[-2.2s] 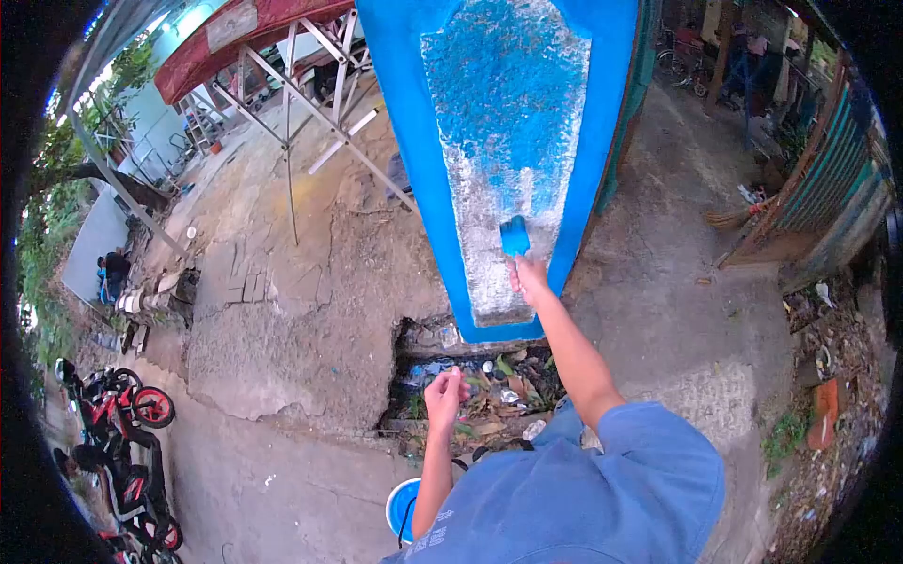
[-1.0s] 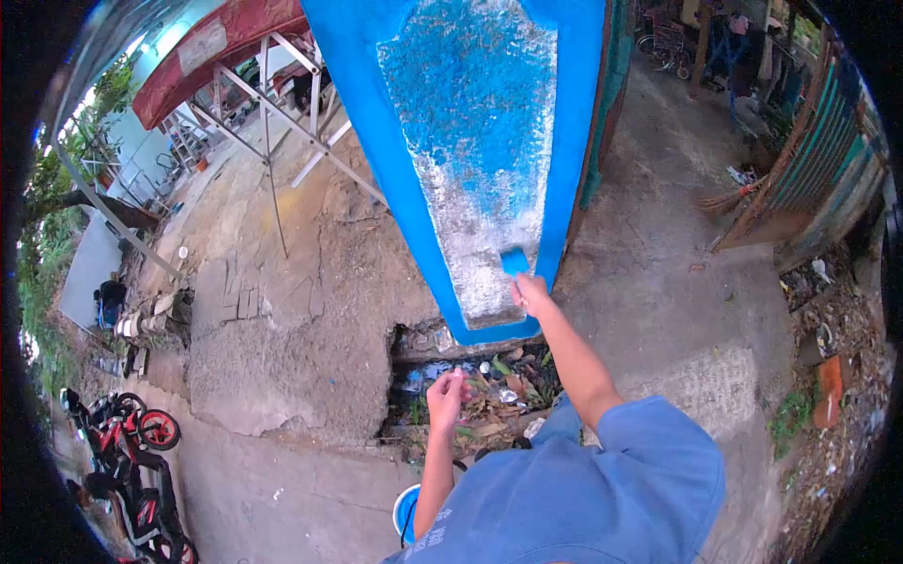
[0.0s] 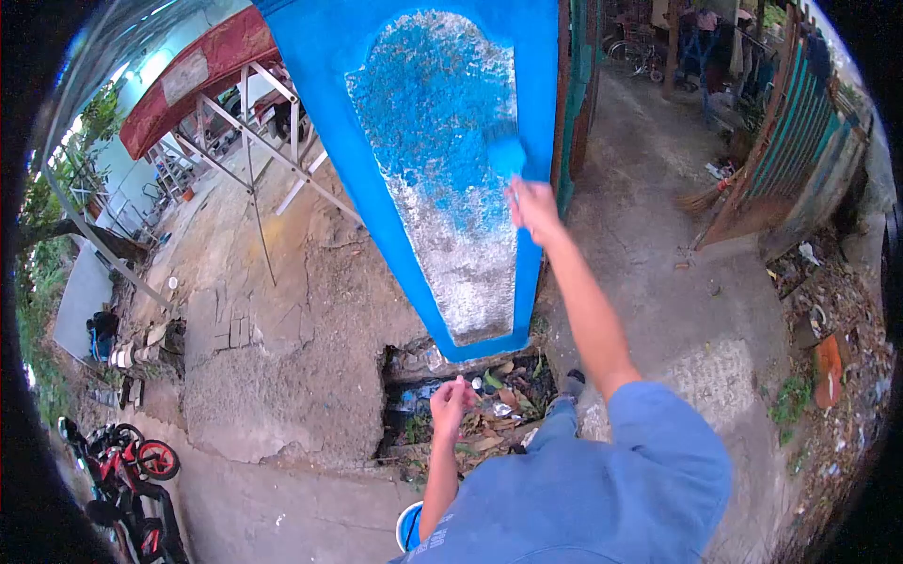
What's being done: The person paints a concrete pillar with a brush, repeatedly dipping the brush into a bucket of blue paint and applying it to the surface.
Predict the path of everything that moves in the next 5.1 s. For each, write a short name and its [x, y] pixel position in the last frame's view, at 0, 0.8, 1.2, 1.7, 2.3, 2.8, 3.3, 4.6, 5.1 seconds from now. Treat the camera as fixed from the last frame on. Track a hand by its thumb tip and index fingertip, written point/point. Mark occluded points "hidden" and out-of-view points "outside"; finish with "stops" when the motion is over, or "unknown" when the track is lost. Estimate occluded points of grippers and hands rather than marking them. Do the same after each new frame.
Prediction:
blue paintbrush: [506, 155] [512, 133] [504, 83] [515, 271] [486, 57] [469, 127] [459, 13] [458, 404] [428, 492]
cigarette: hidden hidden [464, 379] [457, 388] [456, 383] [452, 385] [447, 386] [346, 532] hidden
left hand: [461, 378]/[469, 386] [463, 383]/[472, 390] [462, 383]/[471, 390] [457, 386]/[467, 393] [457, 381]/[467, 388] [442, 386]/[454, 393] [445, 386]/[456, 393] [350, 548]/[326, 517] [364, 527]/[365, 526]
right hand: [514, 178]/[508, 195] [517, 141]/[513, 157] [514, 102]/[508, 121] [513, 275]/[513, 284] [505, 85]/[512, 99] [499, 151]/[500, 151] [498, 21]/[503, 23] [474, 394]/[487, 387] [436, 489]/[439, 484]

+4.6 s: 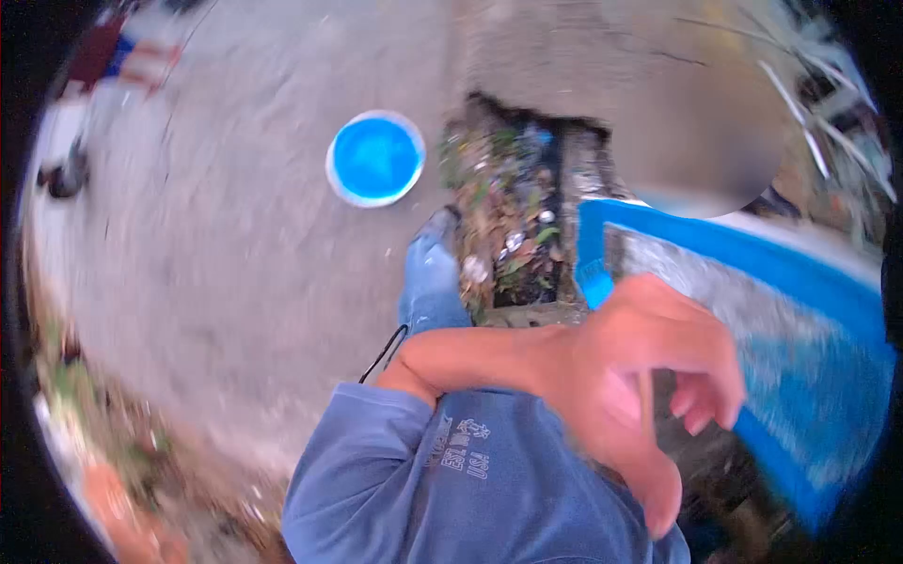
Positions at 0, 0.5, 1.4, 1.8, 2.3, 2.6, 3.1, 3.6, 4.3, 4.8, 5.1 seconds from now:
blue paintbrush: [597, 286] [448, 179] [404, 154] [405, 146] [582, 158] [789, 408] hidden [821, 490] hidden hidden hidden
left hand: [662, 513]/[717, 403] [427, 129]/[426, 128] [374, 169]/[377, 172] [372, 162]/[374, 164] [454, 104]/[465, 113] [709, 214]/[705, 228] [729, 366]/[720, 367] [715, 341]/[703, 344] [707, 339]/[693, 342] [706, 329]/[694, 332] [702, 324]/[691, 327]
right hand: [610, 317]/[609, 329] [455, 193]/[461, 197] [407, 160]/[413, 161] [415, 154]/[422, 161] [589, 197]/[579, 208] [757, 442]/[762, 435] unknown

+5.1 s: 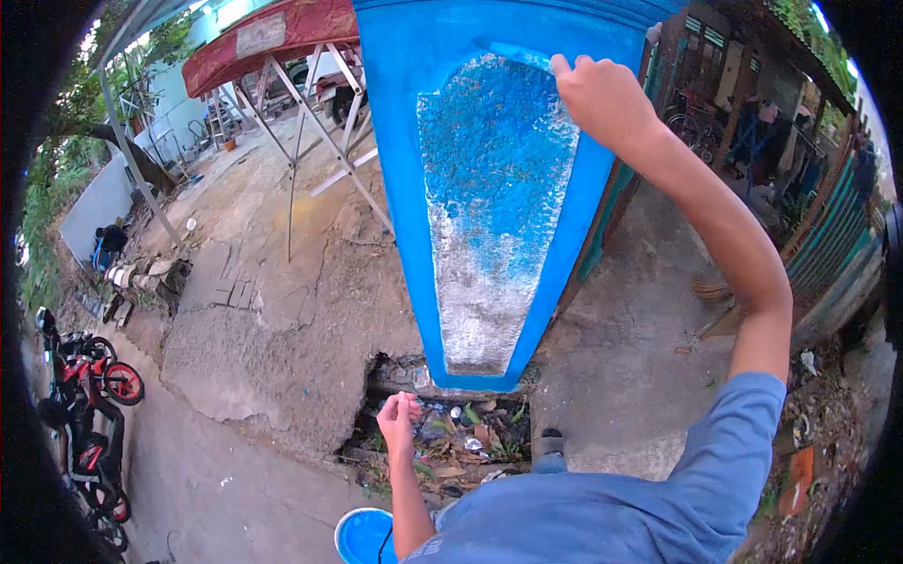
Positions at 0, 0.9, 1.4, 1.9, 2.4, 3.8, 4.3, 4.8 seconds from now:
blue paintbrush: [521, 55] [492, 63] [506, 111] [501, 53] [505, 61] [508, 77] [494, 92] [493, 71]
left hand: [403, 394]/[414, 398] [416, 393]/[426, 395] [416, 393]/[425, 395] [414, 391]/[427, 395] [409, 396]/[419, 399] [424, 393]/[432, 395] stops
right hand: [575, 83]/[573, 73] [536, 85]/[535, 76] [550, 126]/[550, 119] [546, 71]/[549, 59] [557, 86]/[560, 82] [550, 103]/[556, 104] [533, 124]/[535, 119] [537, 90]/[541, 91]

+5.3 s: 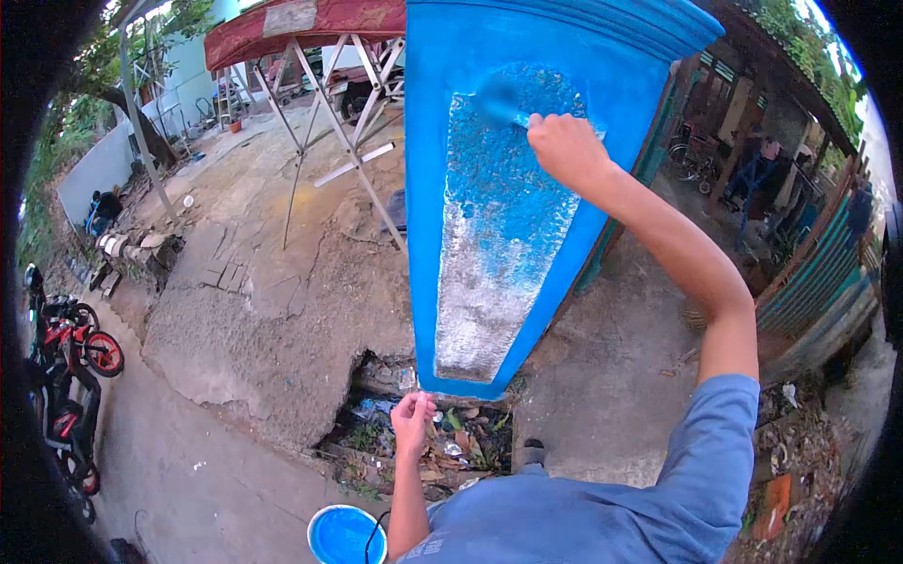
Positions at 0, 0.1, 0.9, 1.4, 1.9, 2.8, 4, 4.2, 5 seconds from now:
blue paintbrush: [505, 111] [505, 114] [518, 94] [521, 96] [514, 84] [521, 99] [510, 101] [510, 93] [585, 88]
left hand: [423, 394]/[432, 398] [419, 396]/[428, 399] [421, 387]/[433, 392] [413, 390]/[425, 393] [403, 396]/[416, 399] [415, 397]/[428, 400] [411, 405]/[424, 407] [411, 404]/[423, 407] [430, 387]/[443, 393]
right hand: [544, 140]/[546, 141] [545, 137]/[547, 134] [563, 117]/[567, 121] [558, 118]/[559, 119] [560, 108]/[561, 110] [559, 121]/[561, 123] [538, 126]/[546, 124] [549, 123]/[555, 126] [626, 125]/[629, 129]

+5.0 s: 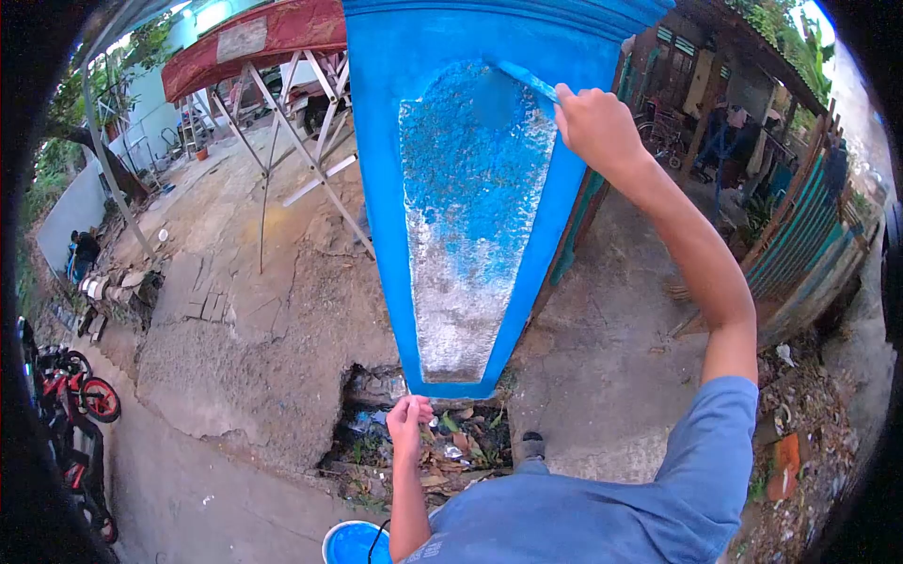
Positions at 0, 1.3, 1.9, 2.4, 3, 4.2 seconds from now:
blue paintbrush: [528, 79] [517, 90] [481, 69] [489, 73] [543, 113] [553, 120]
right hand: [574, 112]/[579, 115] [549, 109]/[551, 111] [529, 97]/[529, 98] [524, 93]/[524, 96] [575, 144]/[576, 147] [570, 146]/[582, 149]

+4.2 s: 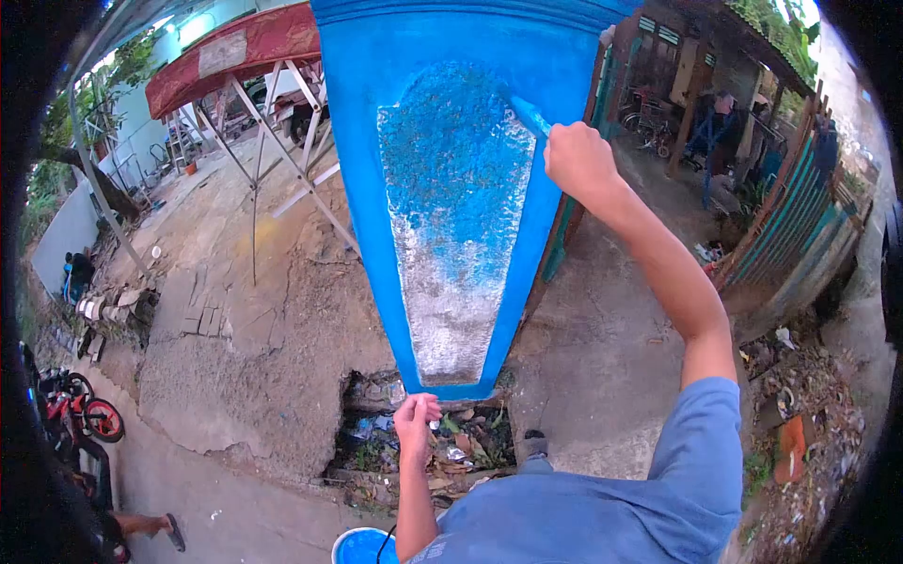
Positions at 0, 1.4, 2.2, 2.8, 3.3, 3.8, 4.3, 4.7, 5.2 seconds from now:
blue paintbrush: [531, 117] [524, 118] [531, 134] [531, 154] [519, 191] [515, 191] [486, 230] [496, 241] [466, 143]
right hand: [550, 143]/[562, 145] [549, 148]/[561, 150] [564, 164]/[567, 167] [564, 192]/[567, 192] [544, 231]/[545, 218] [541, 218]/[552, 231] [491, 261]/[489, 268] [498, 250]/[498, 259] [475, 173]/[463, 182]

